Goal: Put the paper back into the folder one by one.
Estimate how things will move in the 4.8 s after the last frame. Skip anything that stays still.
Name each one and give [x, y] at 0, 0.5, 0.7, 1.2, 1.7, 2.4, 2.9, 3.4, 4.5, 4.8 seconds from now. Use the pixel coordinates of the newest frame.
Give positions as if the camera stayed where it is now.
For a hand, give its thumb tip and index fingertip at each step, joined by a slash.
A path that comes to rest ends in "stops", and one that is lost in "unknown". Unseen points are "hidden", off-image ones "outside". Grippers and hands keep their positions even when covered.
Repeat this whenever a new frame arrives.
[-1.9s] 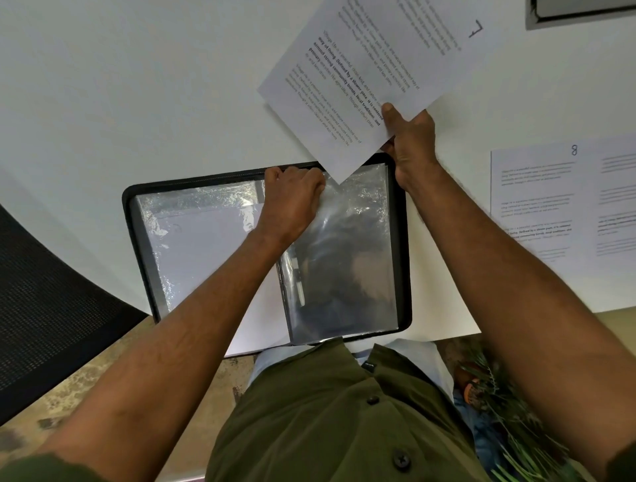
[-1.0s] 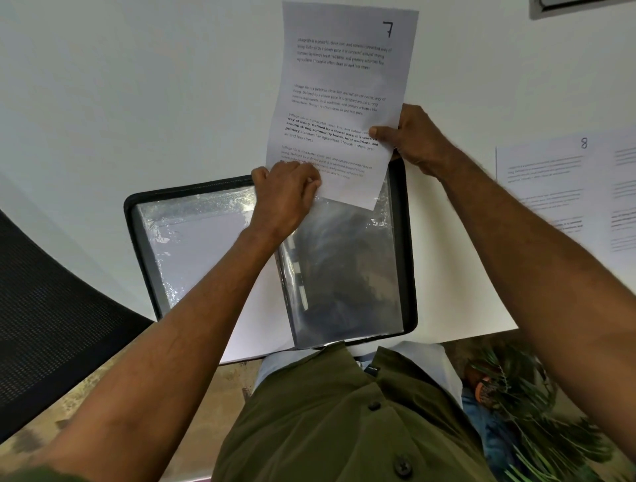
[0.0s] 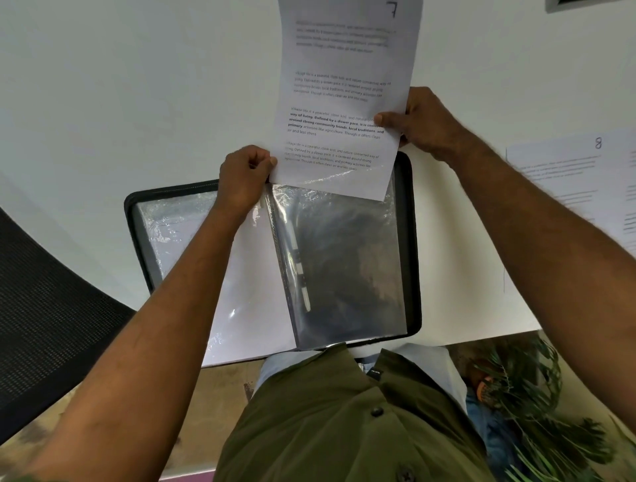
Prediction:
printed sheet numbered 7: [343, 97] [345, 99] [334, 119] [329, 165] [332, 193] [335, 223] [342, 253] [344, 261] [345, 264] [347, 270]
clear plastic sleeve: [346, 258] [342, 257] [342, 257] [342, 257] [342, 257] [342, 257] [342, 257] [342, 257] [343, 266] [346, 272]
left hand: [270, 159]/[269, 165] [281, 169]/[277, 175] [278, 164]/[272, 174] [279, 165]/[267, 178] [278, 163]/[265, 174] [274, 166]/[276, 153] [293, 176]/[287, 186] [296, 193]/[288, 187] [286, 303]/[285, 270] [301, 312]/[295, 286]
right hand: [376, 117]/[372, 103] [379, 116]/[376, 101] [372, 133]/[366, 116] [360, 137]/[356, 125] [356, 146]/[355, 138] [356, 150]/[345, 145] [360, 173]/[349, 176] [357, 196]/[369, 196] [379, 262]/[400, 227] [379, 287]/[375, 287]

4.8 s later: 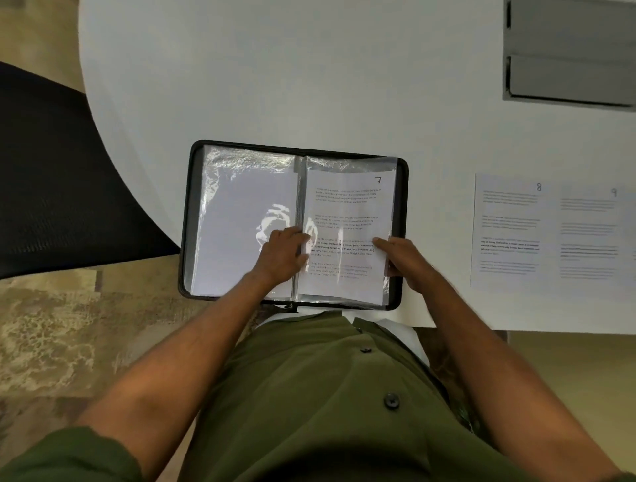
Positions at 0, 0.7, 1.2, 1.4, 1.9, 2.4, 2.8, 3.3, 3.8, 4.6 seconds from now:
printed sheet numbered 7: [350, 235] [272, 225] [254, 228] [255, 228] [238, 219] stops
printed sheet numbered 8: [511, 234] [511, 234] [511, 234] [511, 234] [511, 234] [511, 234] [511, 234] [495, 234] [492, 231] [462, 223]
clear plastic sleeve: [350, 231] [272, 219] [253, 223] [255, 222] [238, 214] stops
left hand: [306, 257]/[305, 239] [252, 219]/[271, 230] [214, 218]/[228, 228] [217, 238]/[210, 236] [238, 267]/[227, 243] [337, 252]/[334, 232] [424, 234]/[422, 212] [487, 202]/[483, 175] [503, 189]/[485, 177] [448, 222]/[454, 217]
right hand: [375, 239]/[371, 244] [268, 238]/[266, 241] [252, 251]/[245, 251] [258, 256]/[250, 256] [298, 260]/[287, 254] [391, 258]/[384, 245] [481, 255]/[484, 238] [503, 262]/[538, 238] [500, 265]/[537, 239] [510, 240]/[529, 231]

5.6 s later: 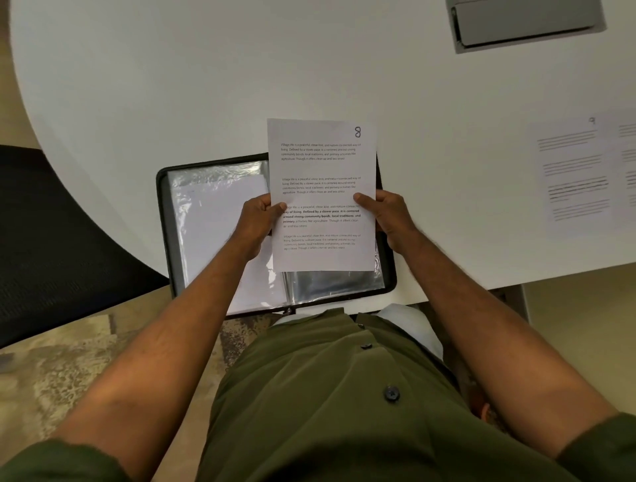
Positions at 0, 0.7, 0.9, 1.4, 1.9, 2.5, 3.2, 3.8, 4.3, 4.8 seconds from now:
printed sheet numbered 8: [323, 196] [322, 156] [347, 137] [387, 116] [386, 87] [375, 72] [371, 71] [341, 78] [322, 99] [321, 103]
clear plastic sleeve: [333, 282] [333, 282] [333, 282] [333, 282] [326, 216] [326, 216] [325, 208] stops
left hand: [283, 204]/[287, 199] [277, 164]/[285, 162] [281, 155]/[287, 148] [294, 179]/[295, 170] [287, 178]/[299, 175] [313, 169]/[316, 164] [309, 154]/[307, 151] [307, 151]/[306, 158] [305, 150]/[305, 155] [300, 151]/[298, 154]
right hand: [355, 198]/[355, 196] [345, 162]/[347, 157] [365, 141]/[369, 137] [392, 136]/[399, 135] [390, 113]/[387, 115] [381, 101]/[377, 105] [375, 94]/[376, 106] [353, 101]/[356, 99] [343, 110]/[344, 106] [343, 113]/[343, 107]

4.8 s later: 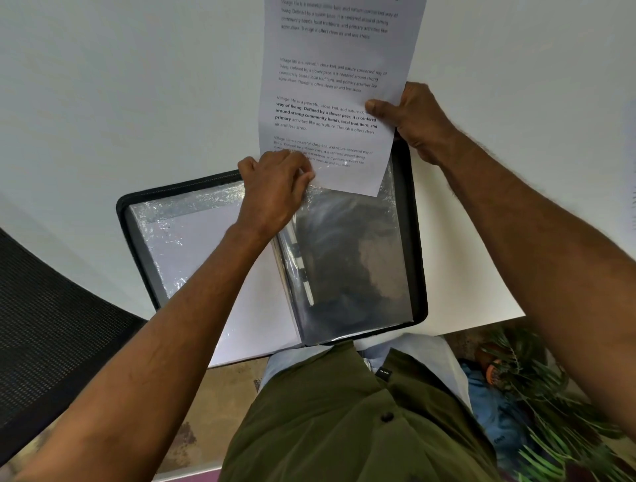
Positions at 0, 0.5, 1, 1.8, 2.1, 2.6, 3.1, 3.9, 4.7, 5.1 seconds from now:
printed sheet numbered 8: [333, 87] [334, 91] [336, 85] [336, 85] [324, 104] [325, 149] [333, 181] [337, 224] [346, 259] [348, 262]
left hand: [307, 172]/[305, 175] [263, 160]/[268, 161] [262, 149]/[260, 145] [277, 161]/[268, 174] [275, 156]/[265, 170] [275, 156]/[262, 171] [276, 158]/[259, 174] [279, 163]/[271, 173] [290, 176]/[281, 172] [290, 189]/[282, 174]
right hand: [368, 106]/[366, 92] [366, 105]/[364, 90] [369, 98]/[366, 85] [370, 93]/[368, 80] [361, 110]/[357, 95] [354, 117]/[349, 107] [354, 109]/[353, 109] [347, 141]/[335, 143] [334, 176]/[342, 186] [344, 184]/[343, 178]

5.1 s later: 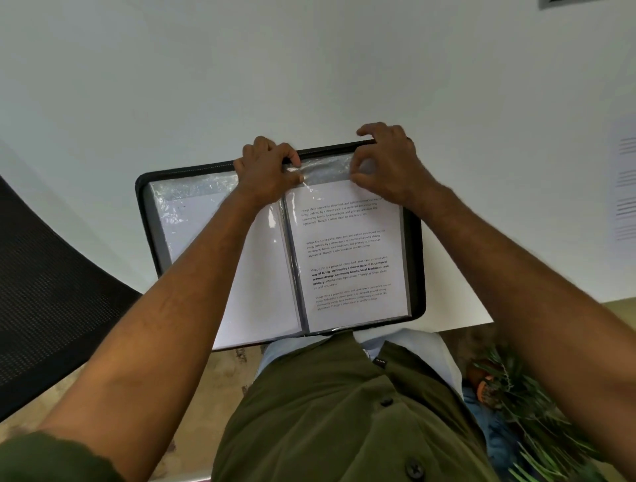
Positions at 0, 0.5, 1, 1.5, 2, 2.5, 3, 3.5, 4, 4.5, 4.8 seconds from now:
printed sheet numbered 8: [353, 253] [353, 253] [337, 267] [264, 278] [245, 273] [241, 271] [228, 260] stops
clear plastic sleeve: [351, 244] [351, 244] [337, 254] [265, 263] [244, 261] [240, 259] [226, 251] stops
left hand: [303, 178]/[297, 164] [296, 262]/[289, 221] [314, 300]/[307, 278] [248, 299]/[264, 288] [223, 299]/[234, 290] [202, 296]/[205, 292] [234, 313]/[193, 286] [402, 280]/[390, 244] [554, 241]/[550, 203] [619, 218]/[623, 181] [618, 208]/[623, 172]
right hand: [355, 176]/[354, 170] [386, 239]/[410, 208] [370, 281]/[363, 290] [266, 321]/[264, 329] [239, 317]/[238, 314] [263, 327]/[260, 317] [357, 302]/[350, 278] [494, 269]/[505, 243] [633, 259]/outside outside outside

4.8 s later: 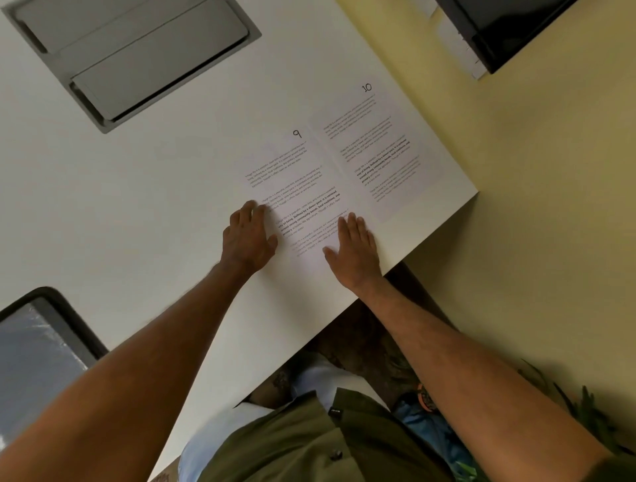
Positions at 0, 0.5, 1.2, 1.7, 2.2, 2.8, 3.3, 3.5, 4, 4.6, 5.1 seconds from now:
printed sheet numbered 9: [298, 197] [266, 215] [266, 214] [239, 233] [116, 318] [5, 385] [69, 336] [81, 330] [46, 288] [5, 232] outside
clear plastic sleeve: [32, 368] [32, 368] [32, 368] [32, 368] [32, 368] [32, 368] [32, 368] [32, 368] [46, 418] [20, 422] [22, 416]
left hand: [273, 239]/[261, 208] [248, 228]/[221, 214] [244, 241]/[241, 233] [194, 280]/[201, 269] [58, 387]/[70, 367] outside outside outside outside outside outside
right hand: [325, 245]/[345, 215] [306, 263]/[313, 234] [311, 269]/[312, 234] [281, 257]/[296, 237] [148, 330]/[154, 328] outside/[17, 388] [43, 359]/[61, 340] [52, 355]/[71, 333] [9, 323]/[32, 305] outside/[6, 269] outside

